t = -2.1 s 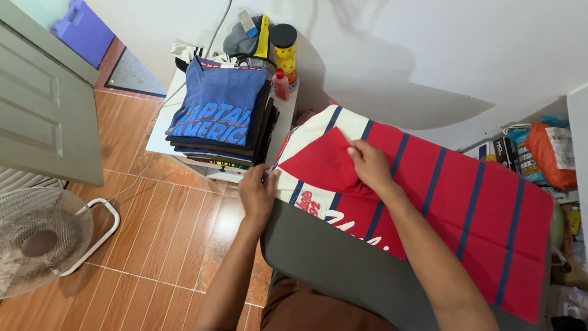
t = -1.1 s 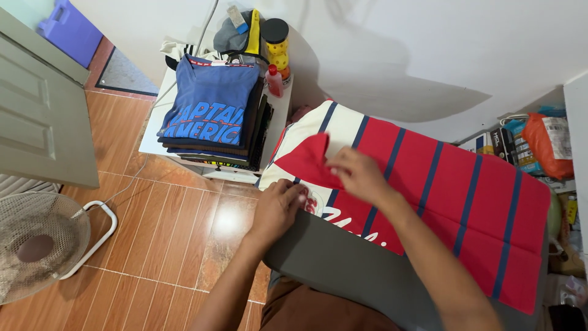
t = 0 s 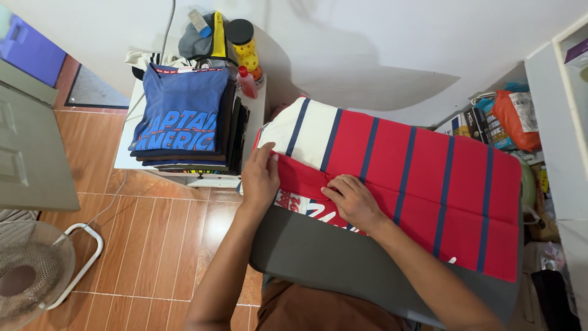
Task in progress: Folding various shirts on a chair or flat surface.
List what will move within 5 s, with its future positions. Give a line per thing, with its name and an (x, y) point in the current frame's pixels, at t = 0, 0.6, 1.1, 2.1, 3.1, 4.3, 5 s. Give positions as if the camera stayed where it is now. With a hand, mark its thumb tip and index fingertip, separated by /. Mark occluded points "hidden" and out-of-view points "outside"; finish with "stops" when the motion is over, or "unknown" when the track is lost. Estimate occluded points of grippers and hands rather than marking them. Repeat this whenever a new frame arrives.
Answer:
red and cream striped shirt: (388, 184) (390, 189) (369, 177) (360, 201) (359, 200) (363, 209) (362, 212)
left hand: (274, 154)/(273, 144) (309, 189)/(311, 166) (331, 186)/(333, 159) (343, 186)/(349, 156) (367, 171)/(370, 142) (309, 179)/(319, 174) (331, 213)/(331, 196)
right hand: (335, 196)/(325, 189) (337, 197)/(332, 187) (407, 207)/(420, 183) (395, 206)/(411, 178) (391, 177)/(406, 151) (488, 238)/(479, 227) (470, 249)/(473, 230)

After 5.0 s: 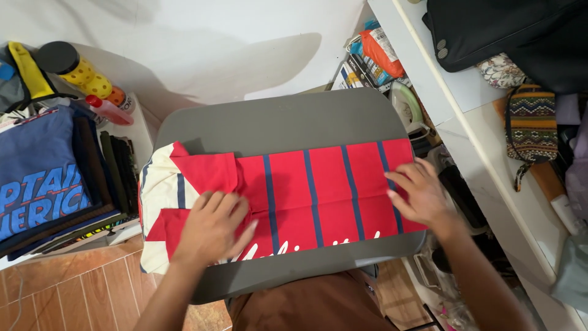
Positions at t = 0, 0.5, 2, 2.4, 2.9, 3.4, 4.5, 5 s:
red and cream striped shirt: (287, 202) (291, 197) (308, 191) (305, 195) (300, 198) (306, 196) (307, 189) (291, 189)
left hand: (253, 219)/(246, 202) (314, 192)/(309, 160) (191, 144)/(191, 136) (161, 155)/(167, 146) (225, 244)/(218, 200) (202, 197)/(186, 188) (235, 168)/(217, 145) (235, 168)/(222, 146)
right hand: (390, 192)/(387, 174) (369, 175)/(375, 147) (245, 232)/(233, 228) (252, 229)/(238, 229) (244, 204)/(238, 204) (259, 174)/(254, 148) (245, 183)/(242, 168) (308, 167)/(314, 141)

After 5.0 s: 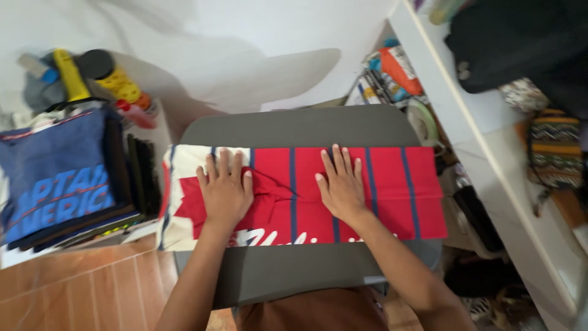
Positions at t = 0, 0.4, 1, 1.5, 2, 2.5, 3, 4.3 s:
red and cream striped shirt: (301, 196) (292, 197) (292, 192) (282, 194) (298, 191) (271, 189) (266, 191) (278, 189)
left hand: (248, 174)/(238, 151) (302, 188)/(295, 160) (337, 203)/(337, 175) (407, 231)/(399, 190) (355, 191)/(349, 179) (306, 186)/(297, 171) (325, 192)/(315, 164) (289, 196)/(278, 167)
right hand: (319, 176)/(325, 151) (366, 168)/(383, 145) (366, 197)/(382, 172) (409, 188)/(413, 192) (402, 179)/(403, 172) (318, 184)/(321, 172) (329, 194)/(336, 168) (365, 187)/(361, 179)

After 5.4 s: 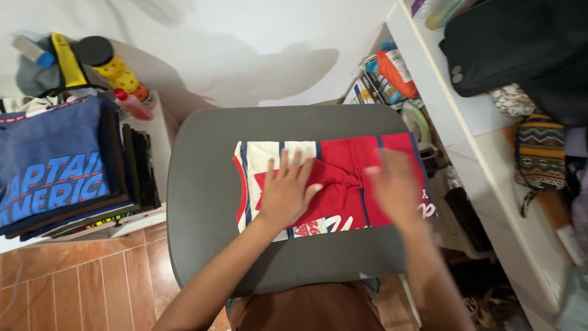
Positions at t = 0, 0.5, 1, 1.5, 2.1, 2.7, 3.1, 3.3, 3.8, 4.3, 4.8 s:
red and cream striped shirt: (331, 186) (332, 188) (329, 191) (332, 190) (301, 185) (293, 190) (290, 191) (288, 173) (290, 173) (285, 176) (286, 177)
left hand: (320, 185)/(308, 156) (294, 175)/(281, 147) (306, 206)/(296, 172) (296, 199)/(286, 171) (255, 172)/(266, 180) (245, 178)/(239, 175) (284, 196)/(268, 171) (283, 175)/(269, 154) (276, 153)/(253, 134) (286, 195)/(271, 164) (294, 160)/(283, 135)
right hand: (369, 170)/(381, 151) (321, 173)/(326, 147) (347, 195)/(355, 168) (418, 176)/(422, 174) (282, 194)/(282, 179) (324, 184)/(328, 172) (306, 202)/(322, 170) (308, 177)/(323, 149) (309, 150)/(327, 128) (300, 183)/(311, 155) (287, 161)/(288, 135)

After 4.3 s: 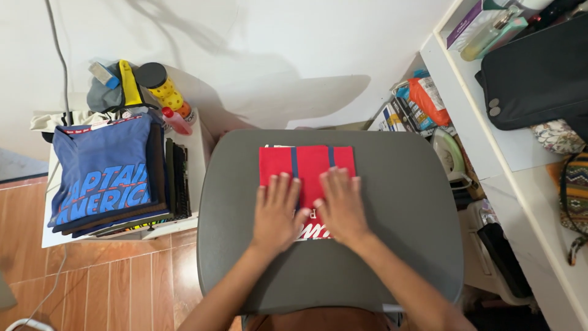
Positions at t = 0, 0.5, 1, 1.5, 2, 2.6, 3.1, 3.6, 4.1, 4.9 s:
red and cream striped shirt: (307, 191) (308, 192) (309, 193) (311, 196) (336, 176) (328, 188) (328, 188) (325, 188) (326, 189) (330, 194)
left hand: (308, 210)/(295, 179) (317, 176)/(308, 152) (304, 194)/(288, 166) (308, 218)/(297, 192) (247, 157)/(281, 153) (315, 207)/(300, 177) (328, 191)/(322, 173) (360, 147)/(352, 140) (375, 151)/(369, 145) (325, 183)/(307, 156)
right hand: (321, 199)/(333, 172) (310, 177)/(312, 152) (331, 189)/(342, 165) (338, 196)/(337, 182) (350, 217)/(332, 201) (335, 208)/(342, 179) (342, 209)/(354, 183) (342, 210)/(353, 183) (341, 211)/(354, 185) (341, 187)/(357, 163)

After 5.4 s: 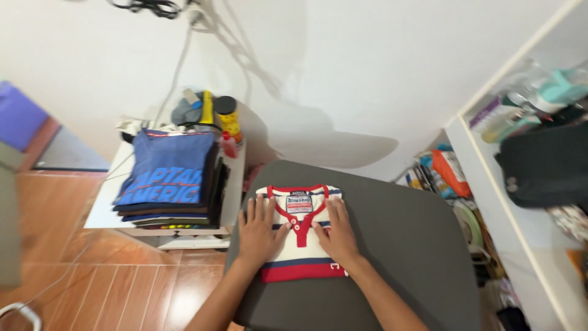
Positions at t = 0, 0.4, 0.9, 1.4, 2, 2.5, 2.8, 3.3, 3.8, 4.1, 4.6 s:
red and cream striped shirt: (300, 233) (298, 231) (294, 231) (272, 225) (186, 171) (176, 163) (175, 171) (161, 168) (166, 169) stops
left hand: (289, 226)/(271, 199) (263, 228)/(233, 211) (253, 229)/(232, 217) (229, 223)/(226, 219) (137, 162)/(129, 155) (123, 152)/(118, 146) (184, 168)/(164, 151) (201, 183)/(194, 175) (264, 205)/(266, 194) (317, 224)/(319, 217) (408, 268)/(413, 261)
right hand: (314, 226)/(327, 202) (321, 223)/(335, 210) (322, 227)/(325, 225) (297, 218)/(296, 212) (207, 172)/(207, 160) (202, 170)/(203, 161) (200, 181)/(196, 164) (212, 184)/(202, 168) (275, 201)/(262, 186) (323, 219)/(317, 206) (412, 269)/(415, 255)

